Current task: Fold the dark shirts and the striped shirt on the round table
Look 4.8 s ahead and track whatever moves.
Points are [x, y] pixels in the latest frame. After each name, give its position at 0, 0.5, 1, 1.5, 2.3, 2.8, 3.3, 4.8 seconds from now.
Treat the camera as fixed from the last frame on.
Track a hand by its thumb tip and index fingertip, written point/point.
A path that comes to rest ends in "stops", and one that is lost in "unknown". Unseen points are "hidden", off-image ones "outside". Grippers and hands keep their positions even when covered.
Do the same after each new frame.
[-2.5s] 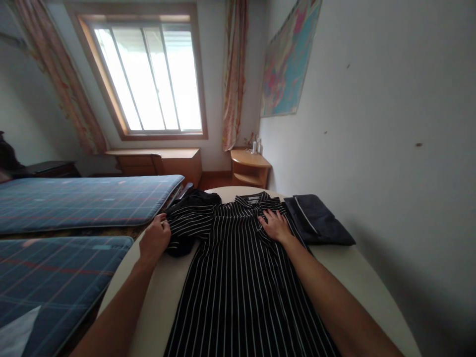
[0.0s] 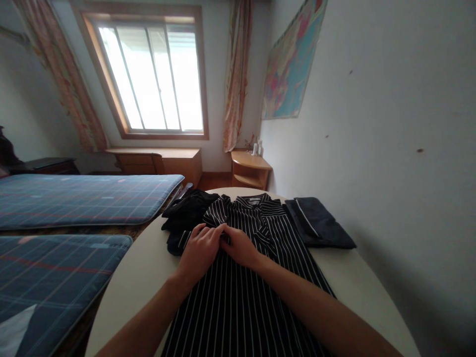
black shirt with white stripes: [238, 280] [239, 277] [240, 279] [241, 276] [237, 264] [239, 268] [240, 267] [252, 281]
left hand: [218, 239]/[228, 227] [207, 236]/[209, 231] [200, 234]/[204, 229] [200, 237]/[204, 228] [202, 233]/[202, 227] [200, 235]/[208, 232] [204, 235]/[207, 229] [256, 240]/[262, 232]
right hand: [220, 241]/[213, 231] [245, 222]/[245, 212] [255, 220]/[255, 210] [251, 228]/[254, 228] [216, 195]/[211, 193] [237, 203]/[233, 202] [235, 208]/[235, 210] [276, 226]/[273, 228]

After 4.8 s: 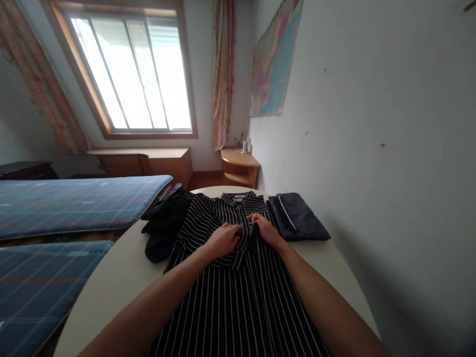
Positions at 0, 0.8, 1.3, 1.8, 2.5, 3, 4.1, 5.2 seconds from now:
black shirt with white stripes: [232, 278] [230, 276] [225, 276] [224, 274] [219, 274] [234, 273] [237, 272] [237, 283]
left hand: [237, 237]/[243, 229] [211, 234]/[213, 221] [181, 237]/[185, 227] [190, 238]/[194, 228] [195, 245]/[196, 246] [223, 234]/[221, 233] [225, 234]/[225, 221] [207, 328]/[225, 277]
right hand: [256, 222]/[254, 224] [242, 235]/[237, 230] [230, 243]/[227, 229] [214, 233]/[215, 225] [200, 221]/[203, 207] [224, 211]/[220, 196] [235, 226]/[242, 216] [236, 228]/[230, 227]

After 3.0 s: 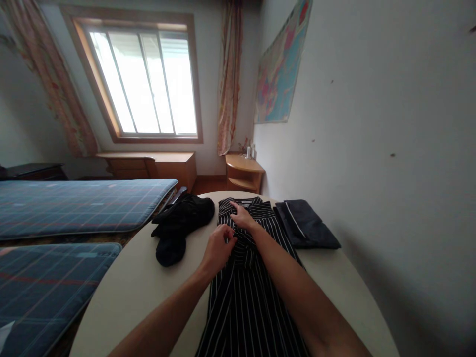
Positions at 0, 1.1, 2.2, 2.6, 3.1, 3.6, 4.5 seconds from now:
black shirt with white stripes: [244, 280] [245, 279] [248, 291] [247, 287] [248, 287] [248, 288] [247, 280]
left hand: [233, 240]/[231, 239] [233, 240]/[233, 226] [222, 336]/[238, 284] outside outside outside outside
right hand: [232, 217]/[228, 202] [243, 232]/[249, 222] [245, 234]/[239, 233] [247, 238]/[241, 237] [248, 241]/[244, 240] [247, 237]/[238, 233] [241, 222]/[240, 218]

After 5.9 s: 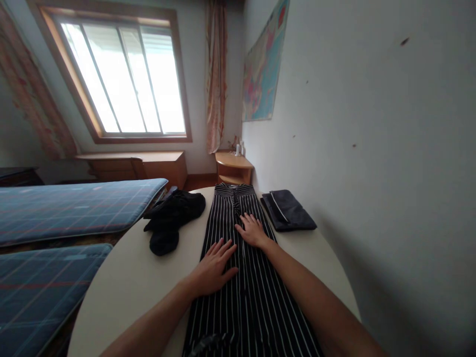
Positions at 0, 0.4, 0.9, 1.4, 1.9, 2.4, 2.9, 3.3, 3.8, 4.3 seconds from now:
black shirt with white stripes: [242, 260] [241, 256] [242, 270] [243, 273] [243, 273] [243, 273] [241, 267] [241, 265] [242, 268] [242, 275]
left hand: [237, 272]/[238, 248] [232, 310]/[238, 269] [211, 274]/[221, 264] [212, 277]/[221, 268] [211, 278]/[221, 268] [213, 285]/[225, 270] [234, 317]/[246, 317] [234, 318]/[241, 317] outside/[239, 338] outside
right hand: [237, 226]/[241, 217] [240, 264]/[236, 254] outside/[206, 327] outside outside outside [252, 284]/[246, 270] [242, 288]/[237, 272] [250, 323]/[245, 291] outside/[254, 347]

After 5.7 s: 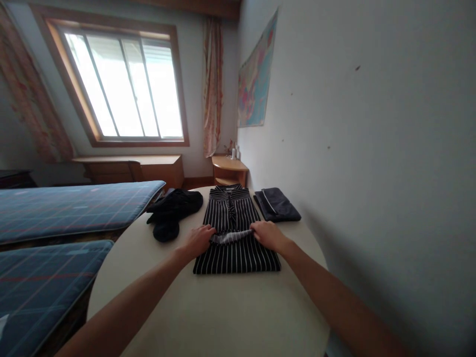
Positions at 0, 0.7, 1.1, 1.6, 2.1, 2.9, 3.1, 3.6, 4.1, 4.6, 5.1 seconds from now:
black shirt with white stripes: [234, 236] [235, 265] [234, 250] [237, 272] [236, 269] [236, 281] [234, 278] [233, 271] [232, 263] stops
left hand: [206, 239]/[214, 235] [198, 264]/[205, 266] [200, 232]/[207, 228] [200, 254]/[210, 249] [198, 234]/[207, 231] [198, 253]/[204, 252] [201, 235]/[204, 235] [199, 223]/[205, 219] [207, 215]/[204, 220] [203, 216]/[202, 215] [252, 281]/[252, 251]
right hand: [255, 231]/[253, 232] [265, 262]/[258, 260] [260, 227]/[253, 224] [257, 250]/[253, 248] [258, 232]/[254, 230] [261, 250]/[258, 251] [260, 232]/[256, 231] [255, 215]/[248, 213] [250, 212]/[246, 211] [246, 211]/[245, 210] [233, 219]/[234, 215]

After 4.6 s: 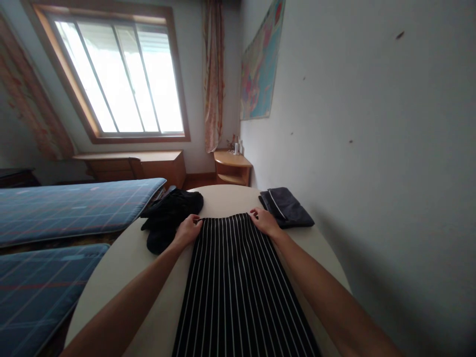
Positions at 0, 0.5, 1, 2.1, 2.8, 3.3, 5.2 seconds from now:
black shirt with white stripes: [235, 276] [236, 277] [225, 275] [241, 274] [241, 277] [243, 273] [209, 285]
left hand: [202, 221]/[201, 220] [259, 308]/[258, 267] [237, 289]/[235, 262] [249, 291]/[250, 259] [241, 252]/[233, 233] [256, 291]/[248, 254] [194, 237]/[188, 242]
right hand: [251, 215]/[249, 214] [236, 225]/[237, 220] [269, 236]/[266, 236] [276, 234]/[285, 236] [279, 240]/[284, 244] [279, 239]/[282, 241] unknown

